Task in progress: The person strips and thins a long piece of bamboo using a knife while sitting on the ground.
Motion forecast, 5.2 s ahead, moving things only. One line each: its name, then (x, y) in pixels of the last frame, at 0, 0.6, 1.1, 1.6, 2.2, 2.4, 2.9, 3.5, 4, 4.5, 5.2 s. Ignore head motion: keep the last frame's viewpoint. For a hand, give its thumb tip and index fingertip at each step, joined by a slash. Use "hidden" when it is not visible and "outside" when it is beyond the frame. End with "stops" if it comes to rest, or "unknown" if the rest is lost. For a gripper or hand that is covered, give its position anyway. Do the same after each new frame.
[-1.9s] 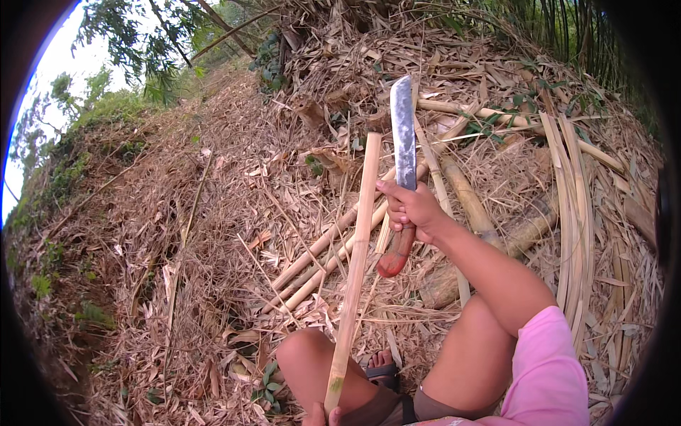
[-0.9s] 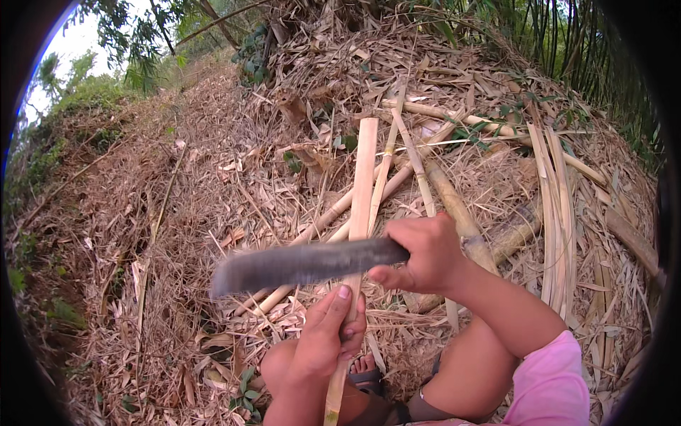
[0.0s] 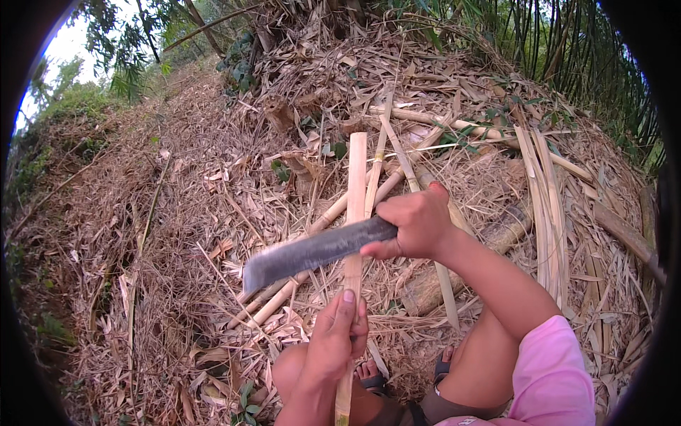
machete with reddish wooden handle: (351, 239) (343, 185) (350, 182) (358, 221) (341, 258) (345, 246) (373, 168) (348, 303) (358, 224) (401, 136) (388, 168)
long flat bamboo strip with green node: (352, 282) (349, 289) (354, 286) (356, 291) (351, 294) (354, 297) (369, 298) (346, 290) (350, 292) (355, 299) (360, 276)
left hand: (346, 293)/(364, 311) (343, 303)/(360, 320) (350, 304)/(365, 323) (342, 293)/(376, 299) (341, 300)/(359, 310) (341, 301)/(360, 312) (358, 310)/(372, 320) (333, 303)/(351, 311) (346, 303)/(357, 310) (346, 310)/(359, 325) (351, 278)/(372, 307)
right hand: (360, 259)/(400, 229) (355, 208)/(389, 197) (361, 193)/(398, 192) (361, 235)/(394, 223) (343, 280)/(379, 254) (350, 265)/(390, 241) (385, 174)/(418, 199) (355, 320)/(390, 284) (367, 243)/(406, 223) (416, 151)/(436, 181) (352, 184)/(369, 199)

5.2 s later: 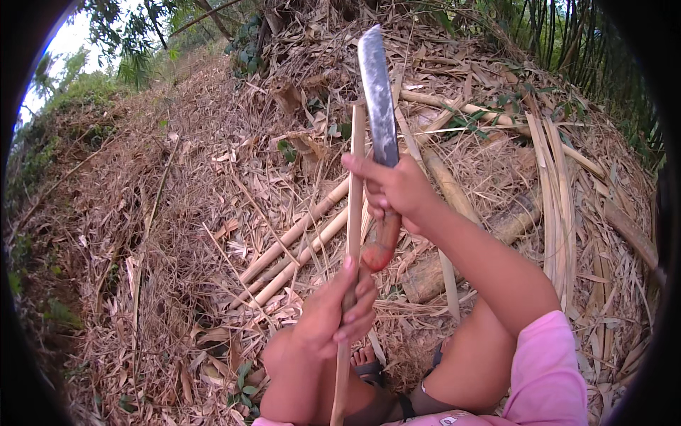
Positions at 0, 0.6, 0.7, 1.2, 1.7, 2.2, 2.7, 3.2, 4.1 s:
machete with reddish wooden handle: (385, 144) (437, 129) (433, 130) (339, 257) (331, 281) (354, 216) (474, 126) (356, 240) (374, 181)
long flat bamboo strip with green node: (352, 258) (389, 256) (377, 256) (338, 238) (332, 243) (341, 248) (376, 240) (347, 251) (356, 253)
left hand: (342, 259)/(364, 291) (364, 295)/(382, 319) (361, 287)/(376, 308) (329, 267)/(343, 274) (322, 268)/(336, 269) (333, 268)/(348, 278) (353, 306)/(361, 320) (341, 274)/(355, 280) (331, 266)/(370, 284)
right hand: (347, 160)/(366, 176) (411, 123)/(415, 144) (412, 120)/(411, 153) (344, 276)/(384, 247) (335, 296)/(370, 257) (362, 221)/(402, 199) (469, 123)/(482, 152) (363, 250)/(403, 224) (349, 229)/(368, 234)

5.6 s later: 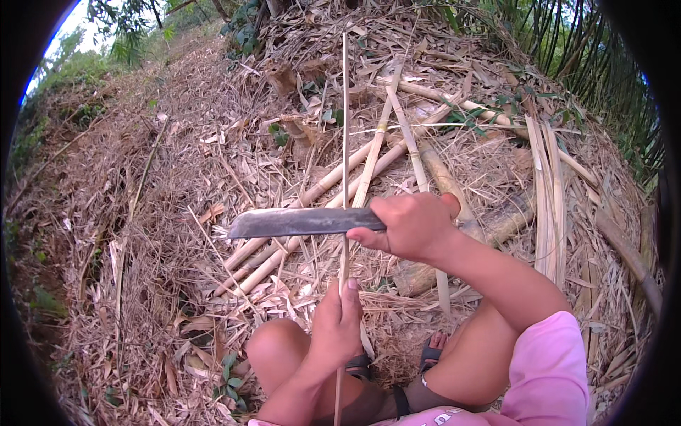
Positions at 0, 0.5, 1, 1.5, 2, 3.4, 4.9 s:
machete with reddish wooden handle: (346, 220) (342, 249) (451, 93) (486, 110) (365, 217) (341, 213) (430, 119)
long flat bamboo strip with green node: (345, 243) (351, 229) (411, 251) (388, 231) (350, 237) (342, 240) (387, 237)
left hand: (353, 282)/(359, 305) (353, 289)/(360, 315) (387, 330)/(383, 349) (367, 291)/(377, 325) (343, 279)/(357, 299) (334, 288)/(347, 305) (357, 310)/(370, 329)
right hand: (355, 247)/(393, 225) (349, 253)/(389, 226) (448, 100)/(459, 127) (489, 107)/(479, 144) (369, 237)/(409, 218) (346, 232)/(382, 218) (431, 129)/(446, 145)

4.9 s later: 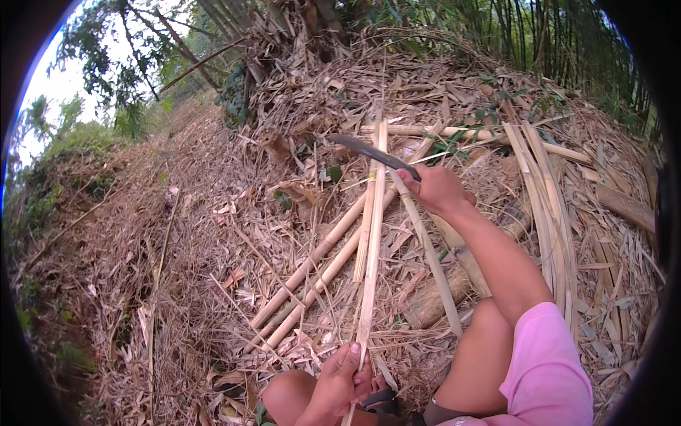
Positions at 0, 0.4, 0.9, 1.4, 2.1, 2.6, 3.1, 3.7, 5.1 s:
machete with reddish wooden handle: (398, 165) (418, 162) (460, 162) (378, 179) (381, 171) (313, 242) (310, 316) (337, 198) (315, 314)
long flat bamboo strip with green node: (370, 279) (387, 271) (357, 266) (347, 256) (354, 262) (317, 262) (309, 274) stops
left hand: (352, 344)/(366, 358) (364, 346)/(375, 361) (343, 327)/(353, 343) (336, 314)/(352, 349) (334, 323)/(370, 338) (310, 313)/(334, 320) (309, 319)/(327, 326) (308, 316)/(328, 326) (310, 310)/(330, 325)
right hand: (398, 175)/(420, 183) (424, 165)/(440, 178) (460, 156)/(455, 187) (348, 203)/(363, 211) (349, 200)/(366, 205) (332, 261)/(356, 264) (318, 332)/(346, 294) (343, 228)/(375, 230) (320, 320)/(351, 287)

